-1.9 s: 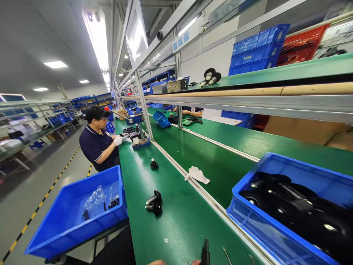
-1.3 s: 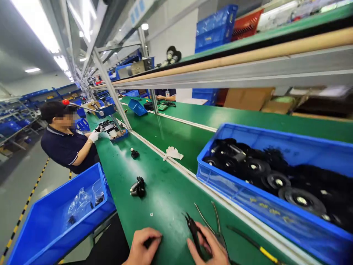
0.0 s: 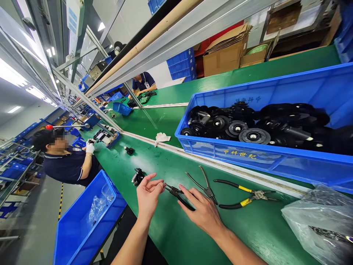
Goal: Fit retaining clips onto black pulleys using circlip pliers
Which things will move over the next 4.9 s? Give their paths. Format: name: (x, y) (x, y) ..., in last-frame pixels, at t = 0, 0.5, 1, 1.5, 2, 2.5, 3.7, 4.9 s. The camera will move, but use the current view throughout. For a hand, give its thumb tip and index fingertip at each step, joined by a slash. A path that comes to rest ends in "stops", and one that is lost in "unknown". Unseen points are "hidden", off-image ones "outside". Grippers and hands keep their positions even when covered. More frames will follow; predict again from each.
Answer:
black circlip pliers: (176, 193) (176, 193) (175, 193) (177, 188) (177, 188) (178, 188) (184, 188) (183, 184)
black pulley with shaft: (137, 174) (137, 174) (137, 174) (137, 174) (137, 174) (138, 173) (180, 190) (196, 225)
black pulley with shaft: (138, 181) (138, 181) (138, 181) (138, 181) (138, 181) (141, 179) (191, 203) (180, 225)
small metal retaining clip: (164, 184) (164, 185) (163, 186) (167, 181) (167, 181) (167, 181) (171, 178) (174, 176)
left hand: (163, 181)/(156, 175) (164, 182)/(156, 176) (163, 185)/(156, 176) (134, 179)/(132, 170) (134, 177)/(128, 169) (140, 178)/(135, 168) (188, 199)/(174, 182) (191, 228)/(184, 197)
right hand: (183, 199)/(179, 185) (183, 198)/(180, 185) (186, 198)/(181, 184) (184, 198)/(183, 181) (185, 197)/(183, 181) (184, 198)/(183, 182) (188, 193)/(187, 181) (188, 192)/(188, 180)

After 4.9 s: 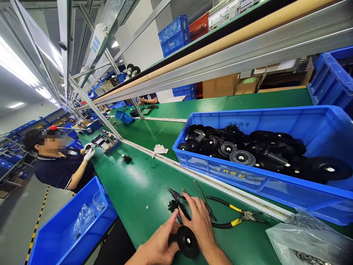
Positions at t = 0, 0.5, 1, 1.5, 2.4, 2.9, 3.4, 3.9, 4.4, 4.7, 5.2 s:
black circlip pliers: (177, 198) (186, 196) (167, 209) (166, 212) (166, 213) (167, 213) (166, 211) (168, 210) (170, 211) stops
black pulley with shaft: (187, 241) (168, 204) (151, 205) (152, 206) (151, 206) (152, 205) (152, 204) (155, 201) stops
small metal retaining clip: (168, 188) (181, 188) (153, 204) (154, 206) (154, 206) (154, 206) (154, 205) (156, 201) stops
left hand: (181, 245)/(177, 211) (171, 212)/(158, 188) (152, 211)/(142, 189) (151, 211)/(143, 190) (148, 209)/(145, 190) (146, 208)/(148, 196) (145, 203)/(149, 194) (151, 202)/(147, 187) (153, 202)/(148, 188) (155, 204)/(151, 189) (156, 202)/(148, 183)
right hand: (181, 207)/(182, 194) (184, 204)/(189, 192) (176, 218)/(171, 202) (177, 219)/(170, 203) (178, 217)/(170, 201) (180, 221)/(170, 203) (184, 221)/(170, 202) (179, 220)/(171, 201) (179, 218)/(173, 200) (180, 220)/(172, 202) (179, 218)/(176, 202)

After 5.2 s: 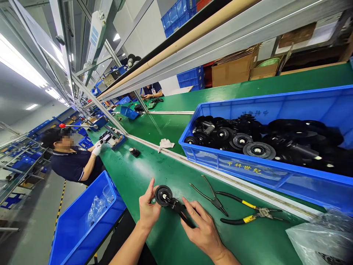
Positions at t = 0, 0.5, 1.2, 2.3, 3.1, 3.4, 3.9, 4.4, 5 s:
black circlip pliers: (178, 207) (177, 206) (178, 203) (199, 192) (197, 194) (197, 194) (196, 195) (180, 208) (174, 216)
small metal retaining clip: hidden hidden hidden (152, 203) hidden hidden hidden (151, 202) (158, 210)
left hand: (163, 196)/(153, 177) (161, 195)/(153, 178) (162, 197)/(159, 181) (150, 199)/(150, 192) (155, 203)/(154, 190) (155, 203)/(156, 190) (153, 202)/(152, 194) (150, 200)/(144, 189) (156, 213)/(151, 191)
right hand: (186, 213)/(183, 197) (186, 212)/(181, 197) (184, 212)/(179, 195) (202, 193)/(197, 184) (199, 195)/(194, 186) (199, 195)/(194, 186) (198, 196)/(193, 186) (182, 224)/(179, 205) (180, 223)/(173, 207)

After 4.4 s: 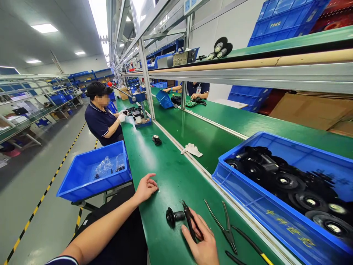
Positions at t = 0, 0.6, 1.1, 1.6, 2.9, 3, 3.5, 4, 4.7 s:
black circlip pliers: (188, 213) (180, 217) (180, 217) (179, 217) (193, 211) (190, 210) (182, 211) (180, 212) (178, 214)
black pulley with shaft: (174, 217) (174, 217) (174, 217) (174, 217) (173, 210) (173, 211) (169, 199) (170, 200) (169, 202)
small metal retaining clip: (158, 190) (168, 203) (168, 204) (168, 206) (187, 198) (183, 198) (172, 199) (171, 200) (168, 203)
left hand: (159, 189)/(156, 176) (167, 205)/(166, 183) (167, 205)/(166, 183) (166, 207)/(167, 184) (176, 222)/(170, 187) (176, 218)/(170, 187) (167, 203)/(166, 179) (166, 202)/(168, 181) (163, 198)/(170, 189)
right hand: (184, 227)/(187, 210) (183, 225)/(184, 209) (183, 226)/(183, 210) (182, 225)/(185, 209) (191, 220)/(196, 205) (189, 222)/(194, 206) (189, 224)/(189, 207) (188, 223)/(188, 207) (191, 227)/(184, 208)

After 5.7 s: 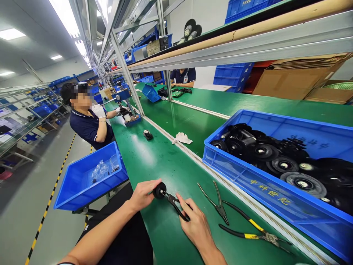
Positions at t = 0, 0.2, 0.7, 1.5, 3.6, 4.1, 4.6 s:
black circlip pliers: (172, 199) (172, 198) (175, 197) (179, 198) (200, 193) (207, 205) (202, 187)
black pulley with shaft: (159, 191) (161, 186) (166, 183) (170, 184) (173, 185) hidden hidden
small metal retaining clip: (162, 192) (163, 188) (167, 184) (172, 185) (173, 183) hidden hidden
left hand: (156, 189)/(163, 180) (157, 185)/(160, 175) (162, 184)/(164, 173) (167, 184)/(168, 172) (178, 192)/(170, 171) (266, 179)/(252, 158) (165, 218)/(169, 216)
right hand: (186, 212)/(176, 194) (177, 210)/(176, 193) (173, 208)/(181, 194) (181, 207)/(186, 194) (193, 201)/(195, 190) (210, 200)/(201, 198) (194, 197)/(199, 187)

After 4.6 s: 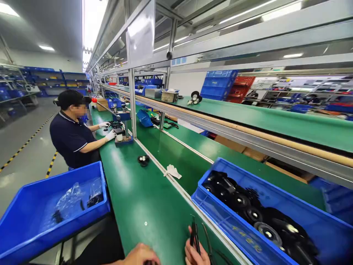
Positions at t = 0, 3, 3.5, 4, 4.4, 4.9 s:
black circlip pliers: (194, 233) hidden hidden hidden (170, 207) (175, 207)
small metal retaining clip: (146, 223) hidden hidden hidden hidden (167, 197)
right hand: (189, 246)/(190, 231) outside unknown

